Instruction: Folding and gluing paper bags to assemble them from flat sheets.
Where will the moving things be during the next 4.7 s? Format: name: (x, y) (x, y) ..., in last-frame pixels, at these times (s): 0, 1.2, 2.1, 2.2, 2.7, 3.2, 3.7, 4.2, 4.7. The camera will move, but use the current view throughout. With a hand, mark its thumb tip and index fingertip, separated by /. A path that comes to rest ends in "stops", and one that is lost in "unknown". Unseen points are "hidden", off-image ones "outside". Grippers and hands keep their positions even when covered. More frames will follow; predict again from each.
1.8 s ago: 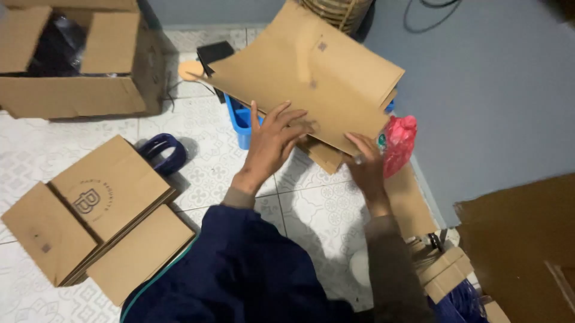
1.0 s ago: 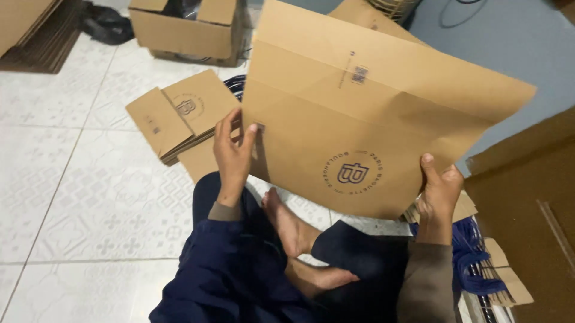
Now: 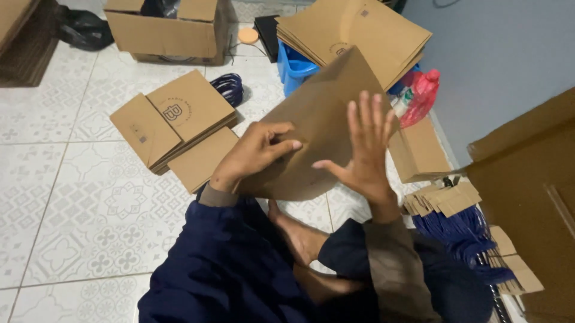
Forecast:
brown paper bag with logo: (319, 126) (323, 129) (328, 145) (319, 145) (294, 184) (307, 186) (307, 171) (314, 166) (322, 162)
left hand: (297, 147)/(295, 147) (256, 127)/(247, 118) (283, 140)/(273, 141) (297, 146)/(294, 148) (304, 149)/(301, 145) (307, 135)/(305, 131) (254, 90)/(253, 90) (329, 156)/(333, 108) (301, 133)/(309, 133)
right hand: (309, 164)/(349, 103) (405, 156)/(413, 161) (400, 154)/(446, 141) (329, 177)/(381, 117) (310, 178)/(309, 139) (325, 163)/(321, 164) (397, 184)/(392, 186) (392, 148)/(391, 150) (440, 150)/(431, 153)

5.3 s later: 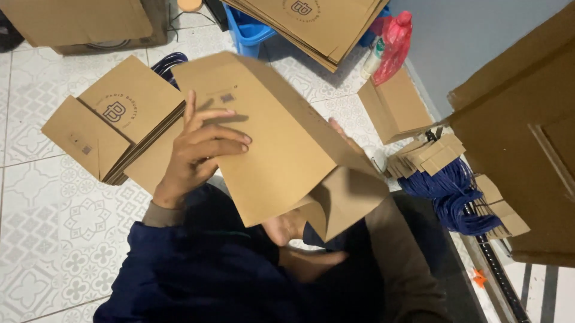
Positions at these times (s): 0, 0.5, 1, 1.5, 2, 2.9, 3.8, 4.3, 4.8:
brown paper bag with logo: (279, 148) (273, 119) (268, 125) (279, 130) (280, 141) (276, 147) (277, 151) (281, 159) (280, 156)
left hand: (226, 167)/(248, 149) (216, 154)/(220, 145) (216, 166)/(224, 162) (234, 165)/(236, 158) (258, 137)/(252, 125) (262, 134)/(255, 119) stops
right hand: (346, 130)/(346, 111) (335, 141)/(347, 117) (311, 153)/(328, 127) (261, 159)/(266, 134) (256, 165)/(259, 142) (308, 109)/(323, 100) (294, 83)/(300, 68) (309, 76)/(311, 66) (291, 83)/(294, 70)

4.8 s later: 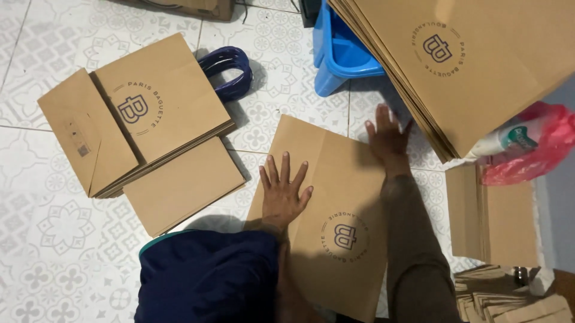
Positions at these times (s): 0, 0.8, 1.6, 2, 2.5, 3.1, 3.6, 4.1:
brown paper bag with logo: (322, 215) (327, 219) (332, 216) (323, 219) (325, 228) (325, 216) (323, 206) (325, 215)
left hand: (311, 188)/(306, 164) (312, 196)/(306, 171) (296, 226)/(287, 205) (291, 226)/(287, 202) (318, 230)/(322, 206) (332, 224)/(336, 201) (391, 212)/(405, 200) (394, 223)/(399, 196)
right hand: (366, 123)/(375, 107) (390, 274)/(399, 243) (388, 270)/(395, 265) (376, 267)/(385, 260) (353, 280)/(367, 263) (371, 232)/(390, 217) (390, 209)/(398, 206) (394, 252)/(395, 238)

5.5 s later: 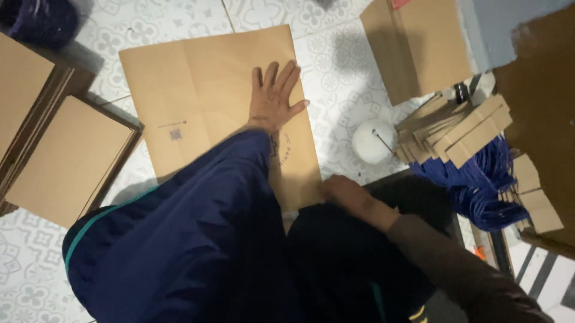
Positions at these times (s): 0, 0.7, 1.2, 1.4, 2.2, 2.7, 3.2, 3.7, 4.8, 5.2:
brown paper bag with logo: (223, 117) (220, 114) (220, 113) (216, 109) (244, 24) (225, 158) (192, 158) (175, 172) (198, 175) (250, 160)
left hand: (308, 100)/(296, 66) (302, 54)/(297, 30) (200, 154)/(176, 138) (180, 140)/(164, 132) (54, 228)/(44, 175) (142, 215)/(140, 177) (150, 186)/(168, 165) (102, 209)/(118, 186) (115, 197)/(113, 179) (130, 224)/(128, 195)
right hand: (327, 197)/(324, 194) (301, 173)/(300, 142) (309, 158)/(317, 132) (309, 158)/(317, 127) unknown

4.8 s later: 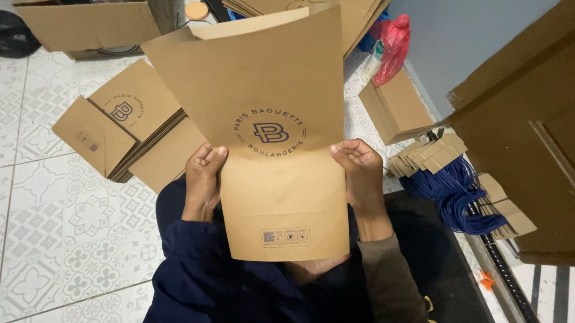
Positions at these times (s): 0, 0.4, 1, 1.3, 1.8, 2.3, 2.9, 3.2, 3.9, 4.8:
brown paper bag with logo: (270, 139) (294, 142) (294, 139) (294, 136) (281, 126) (246, 88) (253, 126) (249, 138) (252, 130) (256, 132)
left hand: (222, 150)/(222, 143) (235, 153)/(233, 145) (231, 161)/(230, 150) (228, 161)/(224, 143) (227, 154)/(227, 150) (270, 175)/(245, 140) (221, 157)/(221, 144) (216, 157)/(216, 142) (219, 153)/(215, 139) (210, 153)/(213, 149)
right hand: (333, 147)/(339, 147) (335, 145)/(335, 143) (339, 143)/(339, 143) (339, 143)/(340, 144) (333, 138)/(338, 137) (285, 160)/(286, 150) (320, 155)/(323, 131) (312, 165)/(318, 137) (318, 145)/(328, 128) (317, 153)/(321, 139)

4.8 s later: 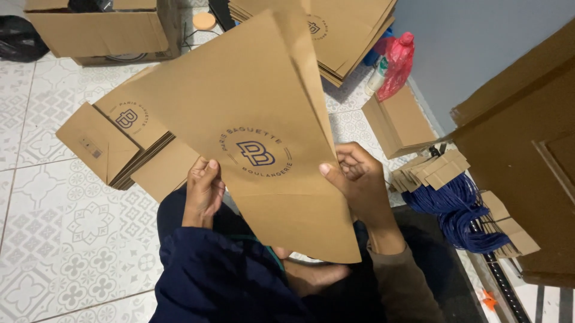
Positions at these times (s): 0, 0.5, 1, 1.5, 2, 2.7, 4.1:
brown paper bag with logo: (261, 144) (276, 149) (291, 151) (261, 153) (264, 149) (260, 151) (260, 151)
left hand: (214, 162)/(216, 158) (220, 162)/(221, 163) (238, 166)/(238, 167) (226, 165)/(222, 166) (233, 170)/(231, 173) (212, 153)/(207, 150) (214, 158)/(206, 145)
right hand: (321, 166)/(325, 153) (339, 148)/(334, 152) (332, 136)/(333, 138) (286, 131)/(283, 127) (233, 165)/(224, 152) (230, 170)/(226, 157) (222, 155)/(224, 152)

